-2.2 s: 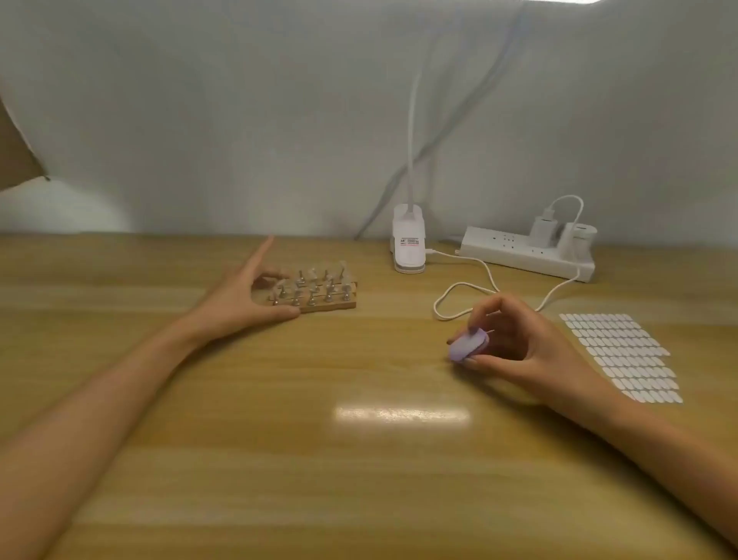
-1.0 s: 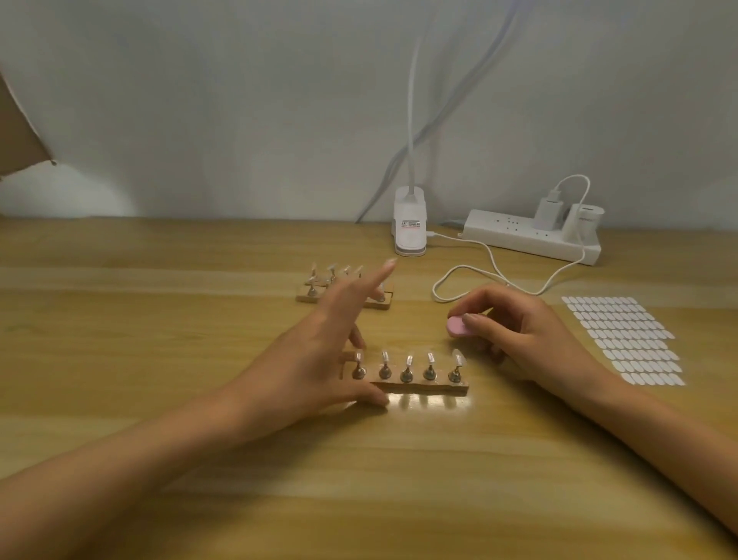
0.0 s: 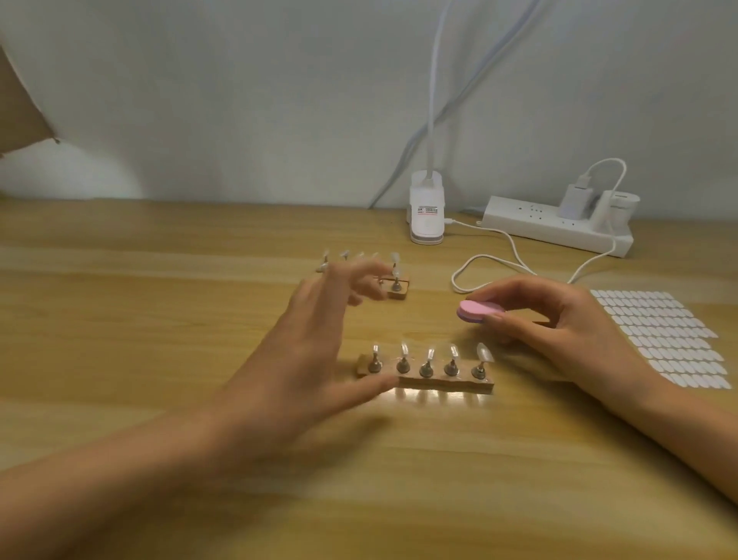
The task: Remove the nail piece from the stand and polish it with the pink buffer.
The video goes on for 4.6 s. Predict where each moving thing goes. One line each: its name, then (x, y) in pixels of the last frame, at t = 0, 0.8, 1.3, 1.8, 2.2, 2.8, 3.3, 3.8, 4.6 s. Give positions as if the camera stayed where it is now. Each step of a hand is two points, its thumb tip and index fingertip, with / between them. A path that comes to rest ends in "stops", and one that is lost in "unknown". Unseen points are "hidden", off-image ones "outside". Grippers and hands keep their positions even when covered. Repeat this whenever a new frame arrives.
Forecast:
pink oval nail buffer: (480, 311) (426, 434) (440, 374) (435, 354) (425, 370) (420, 374) (421, 375) (430, 355) (421, 363)
wooden nail stand: (426, 380) (428, 372) (432, 342) (427, 346) stops
clear nail tip on metal peg: (375, 360) (388, 350) (384, 339) (412, 371) (405, 382) hidden hidden hidden hidden
clear nail tip on metal peg: (404, 360) (408, 353) (415, 324) stops
left hand: (412, 386)/(404, 272) (394, 354)/(403, 284) (388, 349)/(405, 282) (420, 380)/(418, 273) (419, 381)/(416, 278) (435, 383)/(415, 265) stops
right hand: (481, 318)/(471, 302) (431, 427)/(416, 410) (441, 378)/(430, 367) (438, 361)/(424, 334) (435, 373)/(416, 354) (424, 377)/(410, 350) (428, 375)/(412, 353) (427, 371)/(415, 346) (426, 367)/(411, 343)

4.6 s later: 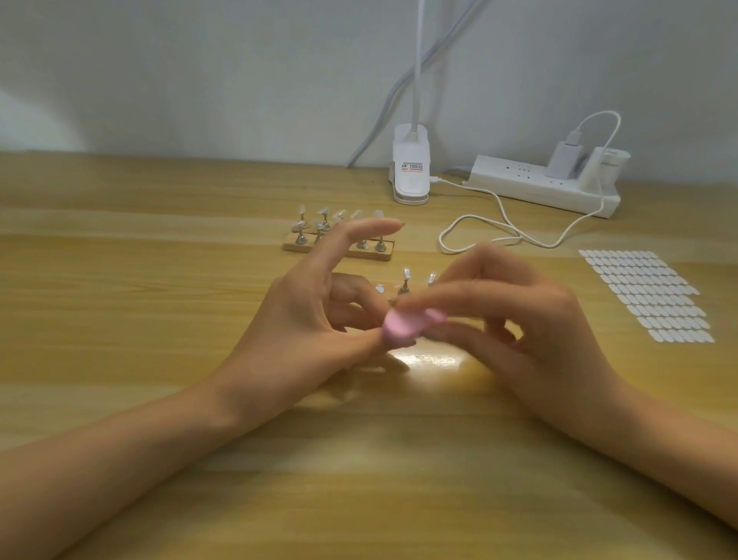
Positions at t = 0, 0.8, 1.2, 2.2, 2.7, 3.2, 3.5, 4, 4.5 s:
pink oval nail buffer: (413, 323) (406, 345) (423, 308) (430, 313) (413, 336) (423, 307) (422, 310) (405, 343) (410, 323)
clear nail tip on metal peg: hidden hidden (411, 333) (397, 327) hidden hidden hidden hidden hidden
left hand: (434, 340)/(407, 221) (432, 352)/(407, 218) (423, 340)/(408, 223) (423, 334)/(409, 236) (419, 337)/(402, 227) (422, 333)/(400, 219) (427, 328)/(403, 218) (426, 331)/(408, 223) (427, 321)/(409, 222)
right hand: (418, 327)/(402, 302) (412, 337)/(398, 312) (422, 324)/(406, 296) (441, 319)/(423, 295) (426, 325)/(407, 303) (423, 322)/(412, 295) (418, 326)/(408, 296) (415, 333)/(404, 305) (422, 321)/(402, 298)

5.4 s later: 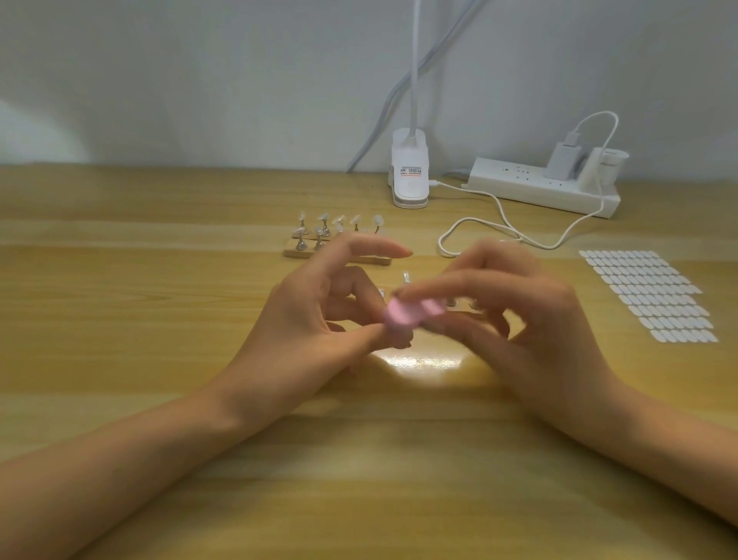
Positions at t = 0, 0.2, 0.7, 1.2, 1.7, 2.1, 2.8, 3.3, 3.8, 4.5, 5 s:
pink oval nail buffer: (414, 311) (408, 327) (422, 305) (413, 327) (403, 342) (404, 339) (404, 346) (409, 332) (409, 329) (408, 336) (407, 341)
left hand: (421, 332)/(413, 249) (426, 331)/(412, 246) (425, 334)/(410, 253) (432, 330)/(405, 233) (435, 326)/(402, 230) (431, 324)/(402, 232) (431, 327)/(405, 249) (438, 328)/(406, 248) (439, 332)/(407, 250) (439, 325)/(412, 250) (435, 324)/(409, 248)

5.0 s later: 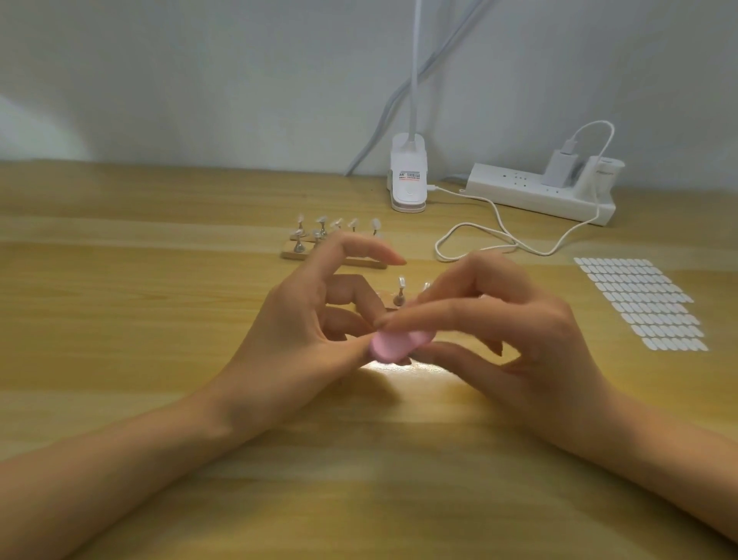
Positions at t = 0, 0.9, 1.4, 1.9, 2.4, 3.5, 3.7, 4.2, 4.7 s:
pink oval nail buffer: (400, 344) (404, 347) (484, 237) (465, 248) (467, 252) (463, 255) (470, 267) (460, 278) (440, 302)
clear nail tip on metal peg: hidden hidden (359, 277) (366, 289) (368, 295) (355, 282) stops
clear nail tip on metal peg: (400, 292) (400, 292) (400, 292) (399, 293) (398, 298) (397, 302) (403, 308) (399, 344) (397, 324)
left hand: (428, 328)/(405, 253) (426, 335)/(405, 255) (378, 279)/(367, 215) (377, 299)/(378, 235) (395, 315)/(384, 234) (404, 301)/(413, 227) (409, 298)/(416, 230) (394, 352)/(412, 254) (396, 333)/(398, 246)
right hand: (412, 336)/(395, 308) (413, 333)/(398, 310) (488, 245)/(481, 233) (473, 256)/(463, 248) (475, 264)/(461, 251) (469, 261)/(464, 234) (468, 276)/(469, 235) (464, 290)/(452, 266) (442, 305)/(428, 287)

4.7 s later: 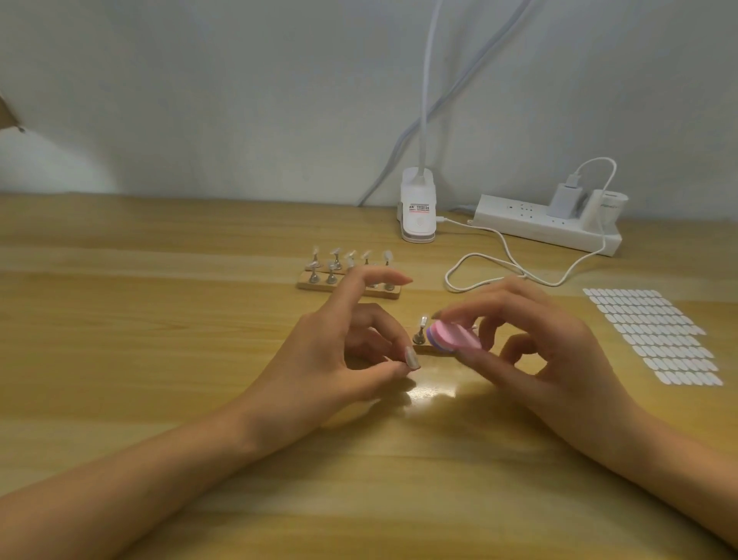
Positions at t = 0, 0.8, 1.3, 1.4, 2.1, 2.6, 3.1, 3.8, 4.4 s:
pink oval nail buffer: (453, 337) (433, 347) (425, 373) (422, 372) (436, 347) (422, 379) (435, 346) (419, 382) (432, 361)
left hand: (410, 366)/(411, 282) (422, 379)/(403, 305) (415, 381)/(408, 293) (416, 375)/(409, 288) (424, 379)/(415, 281) (427, 385)/(421, 282) (424, 372)/(416, 278) (441, 368)/(420, 271) (433, 372)/(422, 276)
right hand: (455, 341)/(441, 322) (433, 355)/(417, 332) (426, 370)/(410, 350) (426, 370)/(410, 350) (435, 358)/(420, 335) (432, 364)/(413, 342) (433, 353)/(418, 329) (427, 367)/(411, 343) (436, 361)/(420, 335)

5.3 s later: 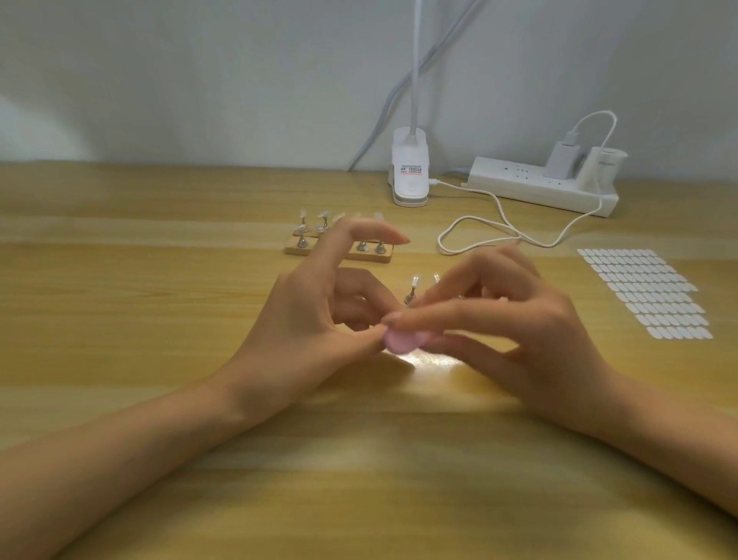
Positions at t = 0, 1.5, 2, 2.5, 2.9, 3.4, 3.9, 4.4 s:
pink oval nail buffer: (408, 338) (425, 303) (420, 322) (416, 331) (434, 309) (419, 324) (429, 298) (426, 307)
left hand: (414, 322)/(401, 240) (423, 325)/(413, 245) (427, 328)/(414, 248) (424, 322)/(413, 244) (420, 338)/(417, 250) (424, 321)/(412, 247) (419, 318)/(411, 242) (412, 318)/(412, 231)
right hand: (421, 322)/(405, 297) (428, 306)/(407, 289) (422, 318)/(404, 299) (421, 317)/(407, 294) (430, 305)/(414, 290) (425, 320)/(411, 298) (429, 310)/(416, 283) (428, 315)/(416, 288)

